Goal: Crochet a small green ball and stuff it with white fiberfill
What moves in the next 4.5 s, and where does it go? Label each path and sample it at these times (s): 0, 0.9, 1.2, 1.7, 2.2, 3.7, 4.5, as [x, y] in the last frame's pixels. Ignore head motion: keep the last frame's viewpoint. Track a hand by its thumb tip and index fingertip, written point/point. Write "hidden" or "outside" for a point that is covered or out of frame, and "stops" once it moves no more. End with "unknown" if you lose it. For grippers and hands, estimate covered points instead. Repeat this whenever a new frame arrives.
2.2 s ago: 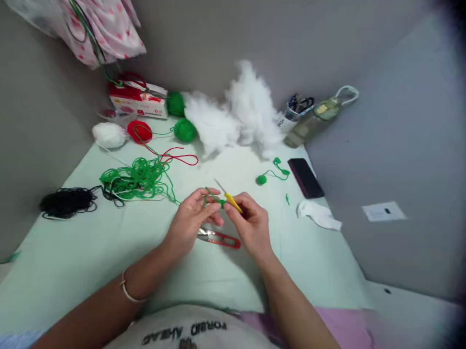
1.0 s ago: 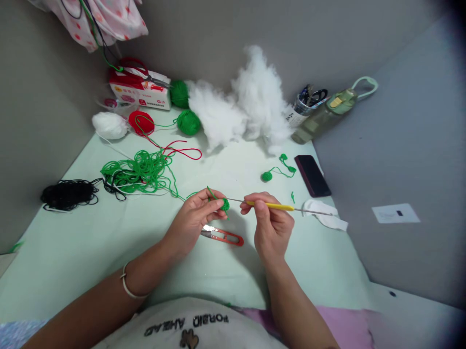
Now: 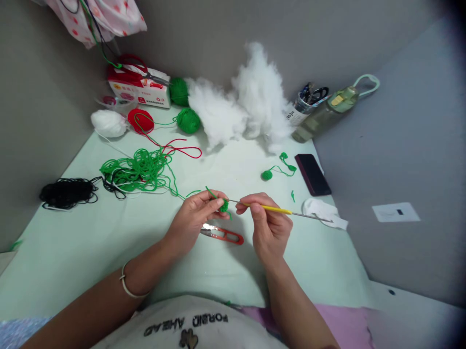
yellow-handled crochet hook: [274, 209] [266, 209] [256, 212] [277, 215] [279, 215] [327, 224] [283, 247]
small green crochet piece: [224, 207] [229, 209] [226, 208] [224, 211] [224, 208] [301, 209] [248, 223]
loose tangle of green yarn: [138, 171] [138, 171] [138, 171] [138, 171] [138, 171] [134, 172] [107, 184]
left hand: [229, 200]/[227, 201] [233, 209]/[229, 194] [230, 207]/[225, 193] [227, 208]/[223, 202] [227, 206]/[224, 201] [93, 129]/[96, 120] [96, 135]/[184, 222]
right hand: [253, 202]/[240, 203] [244, 200]/[237, 199] [234, 204]/[228, 203] [254, 204]/[243, 203] [257, 204]/[244, 207] [298, 208]/[302, 208] [250, 219]/[256, 223]

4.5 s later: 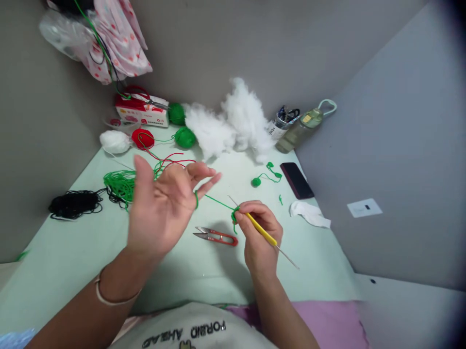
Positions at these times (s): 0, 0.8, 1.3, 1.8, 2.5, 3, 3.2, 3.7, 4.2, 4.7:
yellow-handled crochet hook: [262, 231] [259, 232] [260, 235] [267, 216] [272, 207] [263, 249] [248, 253] [246, 249] [269, 214] [279, 217]
small green crochet piece: [235, 215] [231, 211] [232, 213] [230, 213] [229, 215] [226, 213] [229, 213] [227, 209] [230, 213] [227, 218]
loose tangle of green yarn: [127, 185] [139, 191] stops
left hand: [139, 149]/[186, 202] [235, 215]/[237, 203] [235, 214]/[234, 206] [229, 210]/[232, 196] [228, 212]/[232, 197] [226, 212]/[223, 191] [228, 210]/[231, 195] [230, 211]/[231, 195] [229, 213]/[230, 196] [226, 213]/[229, 199]
right hand: [237, 212]/[241, 214] [236, 212]/[238, 213] [236, 214]/[241, 216] [242, 212]/[242, 210] [254, 206]/[248, 208] [234, 227]/[223, 218] [233, 225]/[223, 217] [233, 222]/[224, 213] [245, 210]/[238, 208] [254, 214]/[244, 214]

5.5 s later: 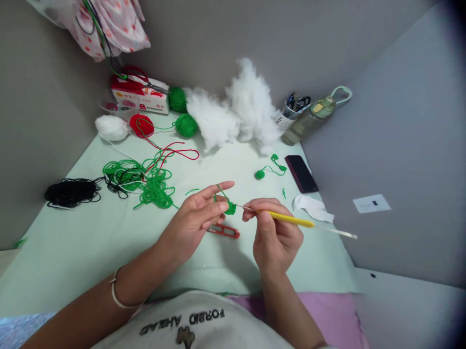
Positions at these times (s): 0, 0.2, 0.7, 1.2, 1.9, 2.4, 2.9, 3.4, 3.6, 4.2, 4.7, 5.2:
yellow-handled crochet hook: [290, 219] [280, 215] [277, 213] [277, 211] [276, 201] [274, 205] [279, 202] [280, 243] [245, 257] [250, 239] [278, 203] [268, 241]
left hand: [232, 202]/[235, 184] [231, 201]/[232, 183] [236, 208]/[236, 186] [234, 206]/[235, 187] [233, 211]/[239, 193] [232, 205]/[235, 192] [230, 203]/[236, 189] [233, 208]/[228, 187] [234, 208]/[233, 186] [232, 205]/[235, 188] [230, 206]/[234, 190] [228, 211]/[228, 187]
right hand: [261, 210]/[251, 207] [255, 205]/[246, 204] [249, 206]/[241, 205] [251, 206]/[242, 204] [262, 199]/[253, 203] [253, 203]/[246, 203] [260, 201]/[250, 205] [245, 222]/[234, 217] [233, 221]/[224, 217] [237, 212]/[227, 204] [254, 200]/[245, 201] [240, 222]/[228, 218]

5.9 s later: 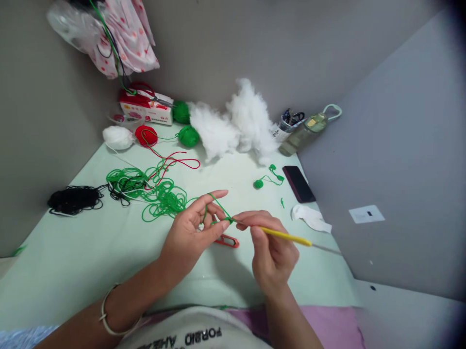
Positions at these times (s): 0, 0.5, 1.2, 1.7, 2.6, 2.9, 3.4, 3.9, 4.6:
yellow-handled crochet hook: [285, 237] [280, 223] [273, 219] [283, 221] [279, 249] [243, 262] [254, 247] [269, 210] [236, 260]
small green crochet piece: [229, 220] [228, 219] [231, 217] [228, 218] [227, 218] [230, 218] [225, 210] [227, 212] hidden
left hand: [231, 220]/[227, 194] [228, 213]/[230, 195] [232, 214]/[234, 199] [229, 213]/[231, 200] [227, 219]/[227, 202] [230, 216]/[233, 200] [230, 211]/[228, 190] [226, 211]/[229, 195] [226, 218]/[224, 194]
right hand: [253, 227]/[242, 224] [254, 216]/[244, 217] [247, 213]/[238, 213] [258, 217]/[247, 217] [246, 231]/[236, 229] [232, 229]/[221, 223] [235, 221]/[225, 214] [244, 206]/[235, 206] [226, 228]/[216, 218]

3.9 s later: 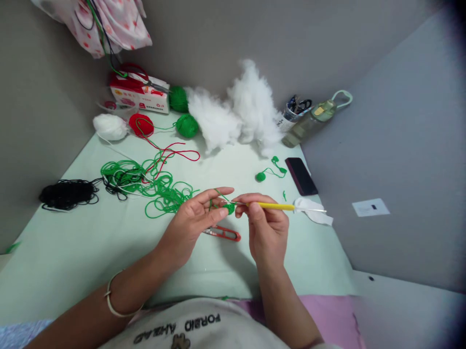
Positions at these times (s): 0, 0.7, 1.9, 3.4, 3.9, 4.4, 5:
yellow-handled crochet hook: [276, 207] [241, 260] [278, 207] [283, 213] [284, 208] [282, 210] [264, 201]
small green crochet piece: [230, 208] hidden [230, 215] [229, 212] [227, 214] [233, 218] [230, 211]
right hand: [249, 202]/[239, 202] [230, 226]/[219, 216] [258, 206]/[245, 209] [258, 209]/[246, 209] [261, 207]/[247, 210] [263, 208]/[250, 213] [257, 199]/[250, 206]

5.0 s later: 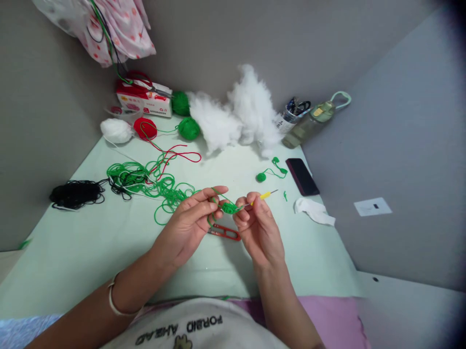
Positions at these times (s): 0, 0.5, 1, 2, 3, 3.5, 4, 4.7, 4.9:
yellow-handled crochet hook: [262, 198] [272, 201] [284, 213] [269, 234] [267, 246] [275, 212] [283, 210] [283, 215] [279, 232]
left hand: [222, 204]/[226, 190] [233, 217]/[231, 188] [227, 210]/[227, 189] [227, 208]/[234, 195] [227, 214]/[227, 193] [229, 211]/[232, 188] [225, 205]/[229, 191] [224, 211]/[226, 193] [226, 214]/[227, 198]
right hand: [255, 196]/[249, 203] [257, 198]/[248, 203] [258, 209]/[246, 210] [243, 217]/[232, 211] [237, 226]/[225, 219] [251, 208]/[240, 210] [255, 206]/[244, 207] [255, 212]/[242, 211] [246, 222]/[235, 218]

